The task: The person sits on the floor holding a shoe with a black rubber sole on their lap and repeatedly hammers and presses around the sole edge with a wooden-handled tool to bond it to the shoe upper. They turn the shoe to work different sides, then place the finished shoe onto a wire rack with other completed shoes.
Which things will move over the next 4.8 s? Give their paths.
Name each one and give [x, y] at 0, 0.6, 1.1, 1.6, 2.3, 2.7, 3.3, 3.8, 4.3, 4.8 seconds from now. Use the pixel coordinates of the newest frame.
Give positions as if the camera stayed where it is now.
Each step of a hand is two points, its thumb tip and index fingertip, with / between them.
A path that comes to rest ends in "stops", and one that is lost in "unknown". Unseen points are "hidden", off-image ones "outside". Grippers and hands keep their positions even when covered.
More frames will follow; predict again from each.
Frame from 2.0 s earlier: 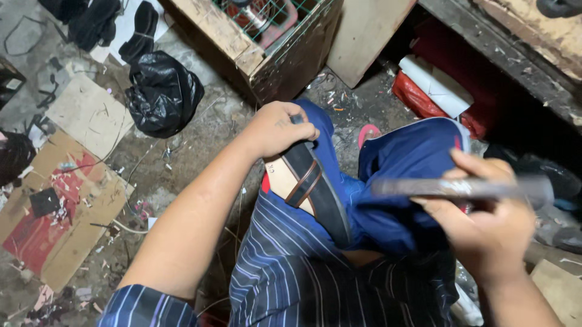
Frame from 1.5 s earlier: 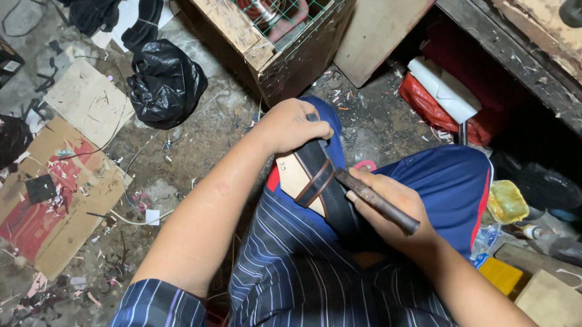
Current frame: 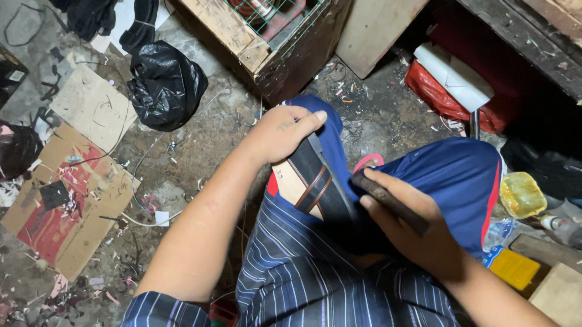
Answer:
wooden-handled cobbler's hammer: [391, 202] [376, 215] [412, 241] [361, 173] [362, 188] [376, 192] [351, 112] [378, 174] [364, 147] [363, 131]
left hand: [323, 119]/[313, 135] [320, 121]/[312, 135] [323, 122]/[312, 133] [323, 122]/[312, 138] [324, 109]/[311, 130] [319, 110]/[310, 130] [325, 93]/[323, 125] [326, 115]/[311, 141] [324, 100]/[316, 130] [319, 97]/[318, 131]
right hand: [368, 209]/[367, 180] [353, 208]/[345, 175] [388, 249]/[371, 220] [340, 192]/[354, 151] [338, 181]/[341, 152] [353, 189]/[353, 157] [322, 114]/[346, 80] [349, 179]/[348, 158] [327, 162]/[344, 140] [334, 137]/[337, 122]

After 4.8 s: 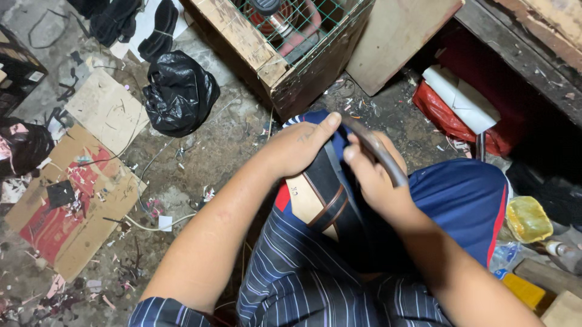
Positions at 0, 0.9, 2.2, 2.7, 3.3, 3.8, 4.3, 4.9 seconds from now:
black strap shoe with rubber sole: [327, 200] [329, 200] [328, 199] [326, 201] [330, 204] [342, 210] [341, 206] [355, 180]
wooden-handled cobbler's hammer: [375, 150] [371, 159] [379, 210] [390, 155] [388, 175] [409, 173] [398, 160] [444, 203]
left hand: [334, 115]/[329, 147] [338, 115]/[331, 148] [324, 134]/[336, 142] [329, 171]/[328, 148] [319, 171]/[326, 146] [337, 189]/[339, 158] [340, 187]/[339, 161] [374, 207]/[370, 149]
right hand: [346, 154]/[350, 139] [341, 176]/[350, 153] [355, 208]/[366, 204] [364, 160]/[370, 153] [379, 186]/[377, 170] [394, 185]/[394, 192] [361, 190]/[379, 185] [430, 194]/[428, 191]

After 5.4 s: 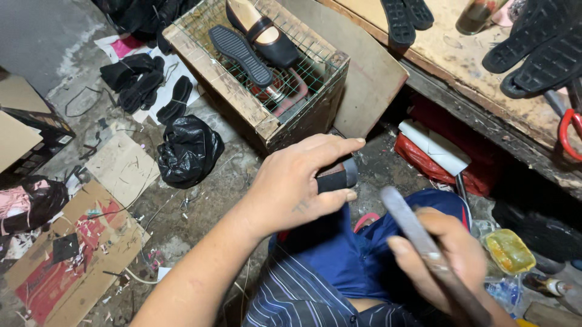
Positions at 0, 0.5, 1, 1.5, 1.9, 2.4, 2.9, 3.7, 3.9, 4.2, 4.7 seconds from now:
black strap shoe with rubber sole: [333, 180] [320, 176] [315, 174] [317, 174] [313, 175] [310, 174] [313, 175] [322, 226] [323, 239] [320, 234] [322, 231]
wooden-handled cobbler's hammer: [432, 256] [379, 227] [362, 216] [362, 182] [348, 165] [358, 171] [358, 174] [351, 203] [341, 198] [372, 172] [379, 222]
left hand: [351, 199]/[358, 145] [338, 199]/[348, 149] [333, 177]/[340, 137] [308, 142]/[315, 131] [301, 144]/[306, 132] [296, 138]/[303, 128] [302, 142]/[307, 130] [303, 167]/[313, 174] [308, 181]/[315, 188] [308, 175]/[318, 183] [326, 181]/[325, 181]
right hand: [393, 239]/[404, 223] [345, 214]/[363, 200] [341, 204]/[351, 191] [332, 175]/[341, 157] [321, 154]/[338, 153] [331, 161]/[334, 155] [331, 169]/[335, 161] [325, 201]/[330, 195] [316, 189]/[331, 188] [341, 167]/[345, 170] [343, 215]/[367, 210]

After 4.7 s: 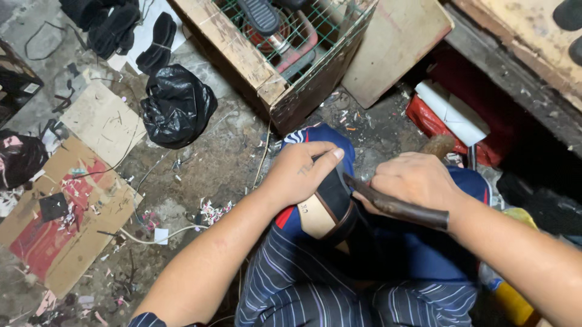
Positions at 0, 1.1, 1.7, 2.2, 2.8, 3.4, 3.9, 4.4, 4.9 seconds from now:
black strap shoe with rubber sole: [333, 211] [342, 216] [355, 167] [347, 202] [345, 215] [346, 218] [339, 224] [317, 222] [306, 171]
wooden-handled cobbler's hammer: [400, 205] [399, 180] [457, 234] [468, 278] [466, 269] [471, 259] [454, 237] [412, 269] [401, 251]
left hand: [341, 155]/[338, 153] [342, 147]/[339, 162] [357, 149]/[361, 128] [366, 232]/[359, 185] [372, 247]/[373, 203] [374, 250]/[376, 208] [364, 263]/[370, 208] [299, 205]/[326, 198] [305, 182]/[308, 162]
right hand: [358, 195]/[387, 191] [361, 184]/[392, 177] [388, 205]/[421, 207] [393, 250]/[440, 254] [395, 259]/[440, 256] [405, 257]/[436, 254] [395, 260]/[429, 256] [361, 276]/[358, 249] [360, 241]/[368, 240]

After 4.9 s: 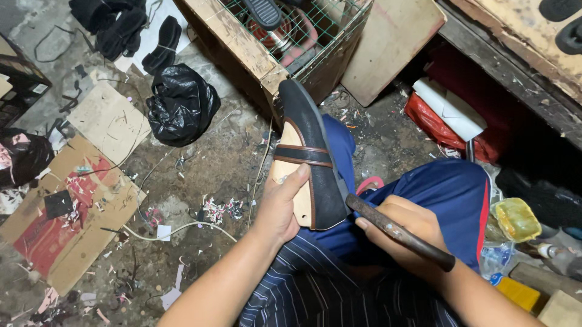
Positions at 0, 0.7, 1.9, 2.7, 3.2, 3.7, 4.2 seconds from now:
black strap shoe with rubber sole: [307, 159] [307, 158] [380, 169] [444, 124] hidden hidden hidden
wooden-handled cobbler's hammer: [400, 233] [390, 176] [419, 241] hidden hidden hidden hidden
left hand: [306, 169]/[310, 151] [308, 178]/[298, 143] [363, 195]/[362, 140] [407, 131]/[405, 136] outside unknown
right hand: [361, 225]/[368, 224] [349, 188]/[358, 195] [418, 253]/[439, 216] [452, 196]/[467, 142] [408, 124]/[425, 87] [409, 107]/[422, 82] [399, 107]/[410, 87]

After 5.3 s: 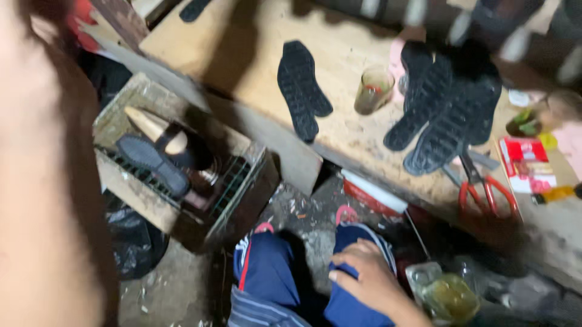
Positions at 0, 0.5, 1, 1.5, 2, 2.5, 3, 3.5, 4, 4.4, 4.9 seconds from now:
black strap shoe with pink unsoled bottom: hidden [185, 227] [261, 282] [316, 288] [315, 290] [319, 299] [323, 321] stops
left hand: outside [143, 311]/[130, 270] outside/[213, 293] [274, 313]/[272, 270] [272, 308]/[271, 270] outside/[295, 282] outside/[309, 308] [306, 316]/[292, 283] outside outside outside/[307, 326]
right hand: [338, 277]/[339, 264] [329, 316]/[332, 304] outside outside outside outside outside outside outside outside outside

